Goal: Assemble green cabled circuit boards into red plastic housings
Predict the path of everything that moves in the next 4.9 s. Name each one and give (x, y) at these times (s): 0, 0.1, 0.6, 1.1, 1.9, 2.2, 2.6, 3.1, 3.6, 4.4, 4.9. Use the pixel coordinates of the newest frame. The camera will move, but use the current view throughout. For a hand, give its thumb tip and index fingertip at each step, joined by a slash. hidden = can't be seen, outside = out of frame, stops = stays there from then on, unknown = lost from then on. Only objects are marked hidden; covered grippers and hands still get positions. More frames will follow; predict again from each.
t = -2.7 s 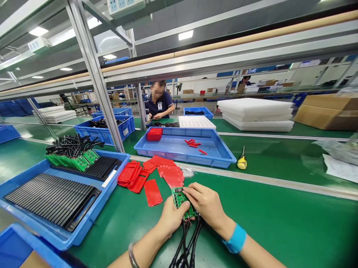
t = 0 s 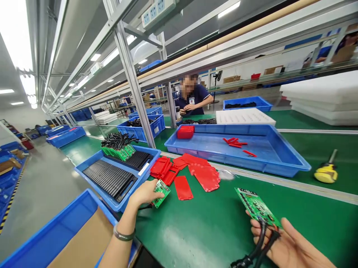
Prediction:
green circuit board with black cables: (257, 207) (259, 205) (279, 206) (279, 200) (230, 214) (229, 217) (237, 225) (224, 214) (217, 209) stops
red plastic housing base: hidden hidden (165, 163) (183, 162) (226, 213) (225, 214) (234, 222) (222, 212) (215, 207) stops
left hand: (163, 194)/(161, 188) (160, 190)/(157, 184) (168, 165)/(167, 164) (187, 163)/(178, 153) (236, 211)/(224, 189) (233, 204)/(226, 191) (244, 215)/(234, 193) (226, 211)/(229, 199) (218, 204)/(215, 194) stops
right hand: (266, 220)/(257, 217) (270, 221)/(260, 213) (296, 221)/(280, 216) (315, 217)/(266, 220) (245, 238)/(236, 211) (242, 239)/(234, 216) (246, 229)/(251, 253) (242, 232)/(252, 242) (237, 238)/(230, 242) (248, 242)/(237, 242) (237, 239)/(244, 256)

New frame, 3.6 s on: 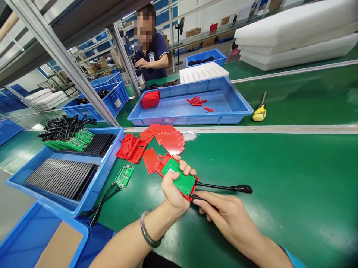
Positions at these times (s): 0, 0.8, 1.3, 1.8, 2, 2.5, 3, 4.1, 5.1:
green circuit board with black cables: (180, 177) (181, 179) (180, 179) (179, 179) (180, 180) (177, 177) (179, 179) (197, 170) (208, 167)
red plastic housing base: (177, 177) (179, 179) (178, 178) (177, 178) (178, 178) (175, 176) (178, 178) (196, 168) (209, 166)
left hand: (180, 173)/(177, 162) (180, 173)/(178, 165) (180, 173)/(178, 164) (178, 175)/(176, 162) (182, 179)/(182, 163) (177, 172)/(176, 161) (179, 175)/(178, 163) (208, 178)/(206, 174) (213, 180)/(202, 171)
right hand: (198, 198)/(192, 202) (207, 203)/(197, 203) (198, 198)/(203, 209) (191, 194)/(194, 214) (191, 196)/(194, 212) (209, 198)/(202, 193) (201, 188)/(202, 205) (206, 182)/(207, 185) (209, 177)/(206, 170)

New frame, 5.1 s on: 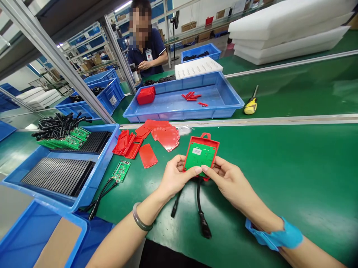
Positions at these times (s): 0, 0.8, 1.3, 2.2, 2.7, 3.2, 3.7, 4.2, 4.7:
green circuit board with black cables: (200, 159) (205, 162) (191, 158) (191, 158) (193, 185) (184, 172) (187, 166) hidden hidden
red plastic housing base: (201, 157) (206, 161) (191, 158) (191, 155) (194, 182) (185, 170) (191, 164) (198, 166) (200, 169)
flat red plastic cover: (148, 156) (148, 156) (148, 156) (148, 156) (142, 155) (167, 159) (205, 165) (199, 168) (201, 171)
left hand: (204, 170)/(194, 163) (209, 175)/(194, 171) (202, 170)/(195, 160) (200, 170)/(190, 158) (187, 209)/(206, 185) (187, 192)/(198, 177) (190, 159)/(200, 163) (183, 158)/(204, 168) (194, 165)/(202, 172)
right hand: (200, 167)/(198, 162) (200, 163)/(196, 161) (195, 173)/(188, 157) (197, 170)/(193, 167) (139, 163)/(146, 156) unknown

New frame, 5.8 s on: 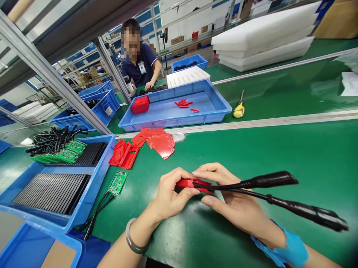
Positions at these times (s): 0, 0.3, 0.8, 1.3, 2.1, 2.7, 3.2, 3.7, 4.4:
green circuit board with black cables: (117, 183) (117, 183) (117, 183) (117, 183) (117, 183) (117, 183) (117, 183) (118, 182) (192, 169)
red plastic housing base: (195, 185) (192, 186) (192, 185) (186, 181) (189, 178) outside hidden hidden hidden
flat red plastic cover: (195, 188) (192, 188) (193, 187) (187, 182) (189, 178) outside hidden hidden hidden
left hand: (200, 189)/(195, 183) (204, 189)/(200, 189) (191, 186)/(189, 180) (202, 196)/(205, 204) (185, 168)/(182, 162) (195, 174)/(196, 171) (197, 178)/(197, 175) (118, 191)/(112, 179) (135, 158)/(134, 157)
right hand: (202, 194)/(195, 176) (204, 185)/(198, 185) (198, 189)/(199, 189) (206, 179)/(192, 180) (198, 202)/(191, 172) outside unknown

